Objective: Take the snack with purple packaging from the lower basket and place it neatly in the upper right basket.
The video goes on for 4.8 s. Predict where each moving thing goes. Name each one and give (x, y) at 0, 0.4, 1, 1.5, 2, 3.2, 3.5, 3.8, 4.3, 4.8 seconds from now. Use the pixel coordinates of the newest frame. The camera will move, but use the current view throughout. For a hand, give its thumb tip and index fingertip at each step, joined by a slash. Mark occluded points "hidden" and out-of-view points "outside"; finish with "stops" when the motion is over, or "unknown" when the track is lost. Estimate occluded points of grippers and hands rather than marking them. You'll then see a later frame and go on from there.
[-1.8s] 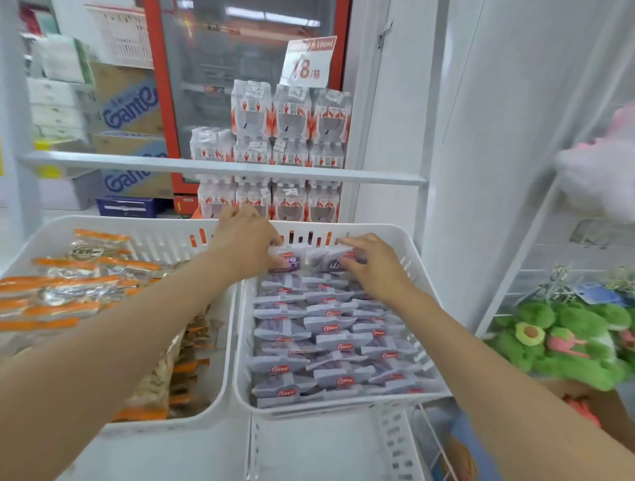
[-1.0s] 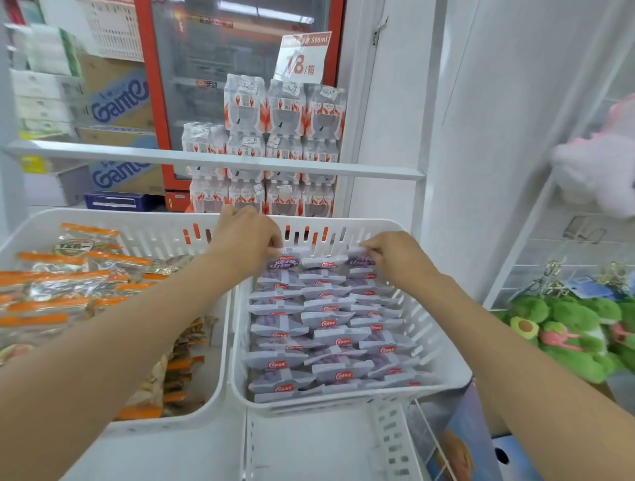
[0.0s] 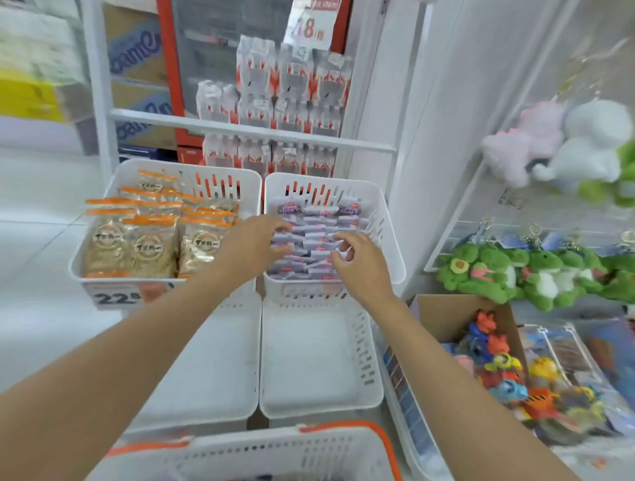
purple snack packet: hidden outside outside outside outside (298, 204) (291, 204) (291, 207) (297, 197) (288, 204)
left hand: (290, 247)/(288, 229) outside/(162, 470) outside outside outside (296, 226)/(290, 198) (288, 224)/(282, 205) (279, 225)/(272, 195) (283, 225)/(267, 194) (281, 224)/(267, 194)
right hand: (336, 252)/(331, 238) outside/(264, 456) outside outside outside (297, 216)/(305, 213) (292, 213)/(295, 208) (292, 211)/(295, 201) (300, 201)/(304, 191) (283, 208)/(295, 199)

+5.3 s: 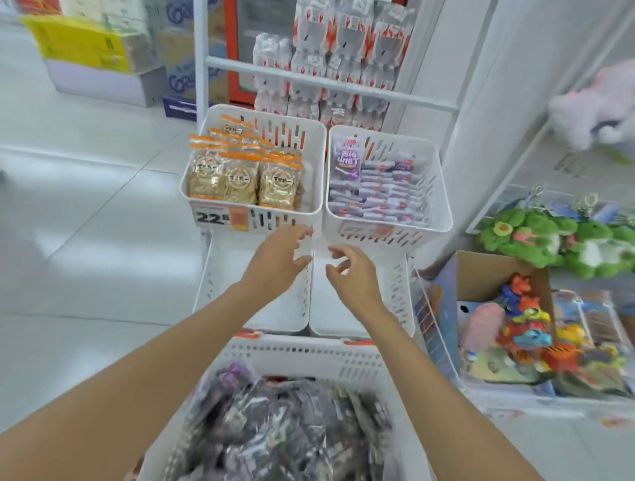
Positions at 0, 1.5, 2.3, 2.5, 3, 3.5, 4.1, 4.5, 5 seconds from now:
purple snack packet: hidden (223, 420) (313, 273) (361, 205) (347, 180) stops
purple snack packet: (230, 380) (230, 380) (230, 380) (230, 380) (230, 380) (230, 380) (230, 380) (223, 384) (197, 352)
left hand: (308, 260)/(309, 232) (171, 403)/(174, 401) (312, 247)/(322, 268) (336, 181)/(333, 199) (354, 217)/(341, 166) (346, 220)/(337, 178) (195, 404)/(188, 366) (175, 410)/(170, 372) (185, 368)/(174, 346)
right hand: (328, 266)/(328, 248) (229, 419)/(227, 370) (314, 278)/(311, 268) (359, 209)/(362, 203) (345, 185)/(354, 177) (354, 196)/(372, 173) (268, 401)/(271, 369) (231, 393)/(241, 375) (212, 364)/(214, 347)

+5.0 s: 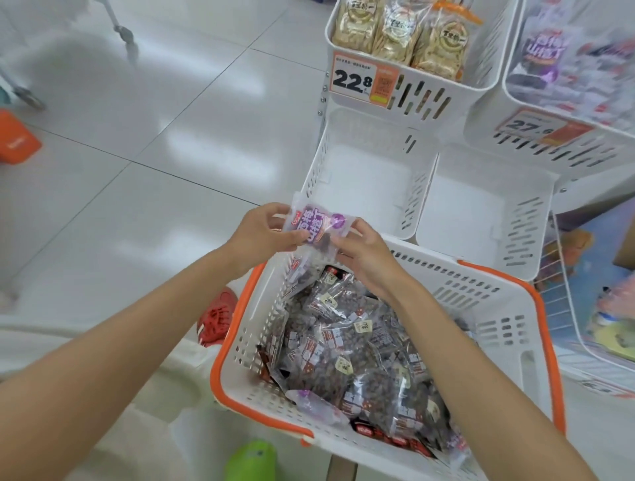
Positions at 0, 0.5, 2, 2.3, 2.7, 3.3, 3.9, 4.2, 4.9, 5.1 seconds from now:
purple snack packet: (317, 224) (270, 226) (583, 25) (548, 54) (545, 42) stops
purple snack packet: (303, 270) (301, 270) (623, 35) (549, 63) (536, 85) (547, 82) (555, 77) stops
purple snack packet: (317, 408) (317, 408) (317, 408) (317, 408) (317, 408) (317, 408) (317, 408) (317, 408) (343, 378) (385, 340)
left hand: (308, 234)/(297, 212) (268, 222)/(264, 210) (620, 9)/(598, 26) (547, 84)/(561, 32) (536, 100)/(519, 46) (528, 96)/(536, 48) (432, 230)/(436, 208) (351, 306)/(351, 287) (349, 351)/(353, 324) (388, 335)/(380, 327)
right hand: (330, 239)/(331, 225) (307, 262)/(307, 277) (623, 40)/(604, 43) (540, 83)/(545, 56) (568, 55)/(574, 18) (559, 77)/(546, 84) (463, 244)/(465, 221) (378, 348)/(377, 325) (359, 379)/(345, 367) (398, 332)/(386, 328)

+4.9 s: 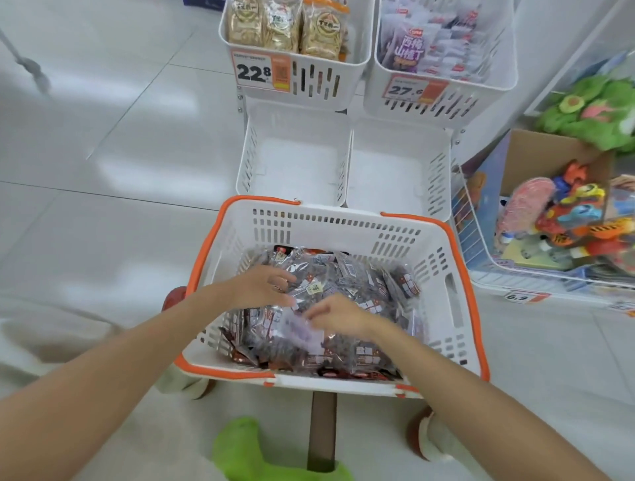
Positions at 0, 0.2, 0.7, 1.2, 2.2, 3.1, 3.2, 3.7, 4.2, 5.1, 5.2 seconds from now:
purple snack packet: (299, 331) (324, 287) (351, 270) (350, 279) (348, 250) (472, 52) (494, 21) (441, 38) (439, 21) stops
purple snack packet: (414, 325) (414, 325) (420, 339) (392, 299) (366, 284) (479, 50) (497, 17) (443, 43) (444, 46) (440, 50) (440, 50)
left hand: (297, 304)/(299, 284) (326, 282)/(320, 279) (362, 288)/(351, 260) (359, 272)/(363, 274) (359, 263)/(357, 257) (431, 81)/(406, 20) (430, 54)/outside (424, 58)/outside (427, 52)/outside (427, 46)/outside (428, 47)/outside
right hand: (312, 329)/(300, 323) (332, 276)/(324, 278) (415, 346)/(391, 319) (393, 279)/(390, 280) (358, 275)/(359, 242) (459, 52)/(471, 72) (483, 14)/(485, 29) (436, 49)/(439, 35) (433, 54)/(454, 17) outside/(405, 5) outside/(396, 3)

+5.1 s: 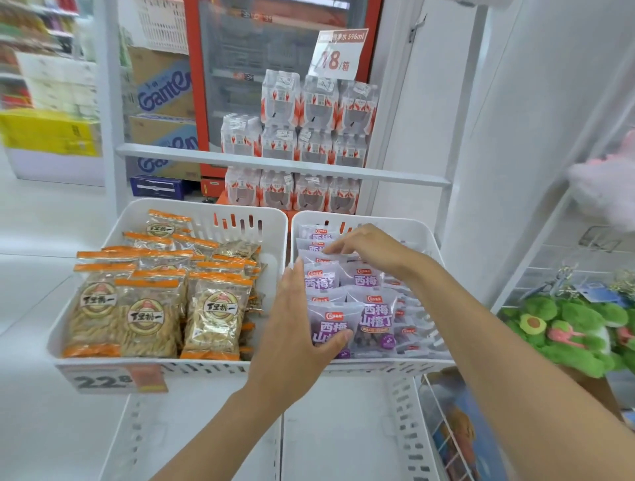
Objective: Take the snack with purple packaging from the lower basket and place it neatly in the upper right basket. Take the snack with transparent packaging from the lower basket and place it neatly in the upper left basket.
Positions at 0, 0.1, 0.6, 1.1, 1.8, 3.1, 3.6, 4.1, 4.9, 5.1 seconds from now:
left hand: (355, 333)/(301, 257) (356, 332)/(300, 257) (355, 329)/(301, 260) (348, 313)/(302, 254) outside outside outside outside outside outside
right hand: (334, 249)/(323, 257) (327, 251)/(310, 263) (317, 263)/(310, 252) (363, 289)/(374, 254) outside outside outside outside outside outside

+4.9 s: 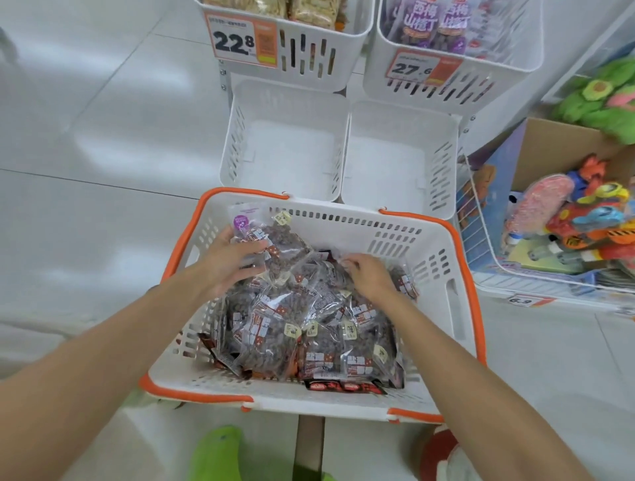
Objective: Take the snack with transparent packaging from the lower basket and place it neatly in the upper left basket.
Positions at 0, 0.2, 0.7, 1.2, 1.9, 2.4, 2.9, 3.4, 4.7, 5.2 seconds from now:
purple snack packet: (247, 223) (247, 218) (270, 206) (280, 202) (271, 172) (253, 152) (196, 127) (192, 143) (371, 115) outside
clear packet of dark snacks: (275, 244) (274, 239) (298, 224) (310, 213) (312, 208) (289, 195) (283, 150) (253, 183) hidden hidden
clear packet of dark snacks: (339, 273) (352, 242) (337, 231) (347, 246) (316, 216) (292, 199) (285, 152) (255, 189) hidden hidden
left hand: (271, 247)/(258, 231) (273, 239)/(256, 218) (304, 237)/(280, 203) (313, 237)/(299, 197) (305, 216)/(292, 195) (289, 190)/(268, 166) (209, 145)/(209, 142) (201, 158)/(203, 151) (350, 128)/(358, 116) (409, 50)/outside
right hand: (346, 264)/(339, 260) (368, 215)/(356, 218) (351, 230)/(363, 216) (341, 242)/(363, 225) (333, 200)/(339, 188) (300, 192)/(300, 180) (288, 154)/(291, 138) (257, 187)/(258, 181) (365, 140)/(365, 121) (495, 14)/outside

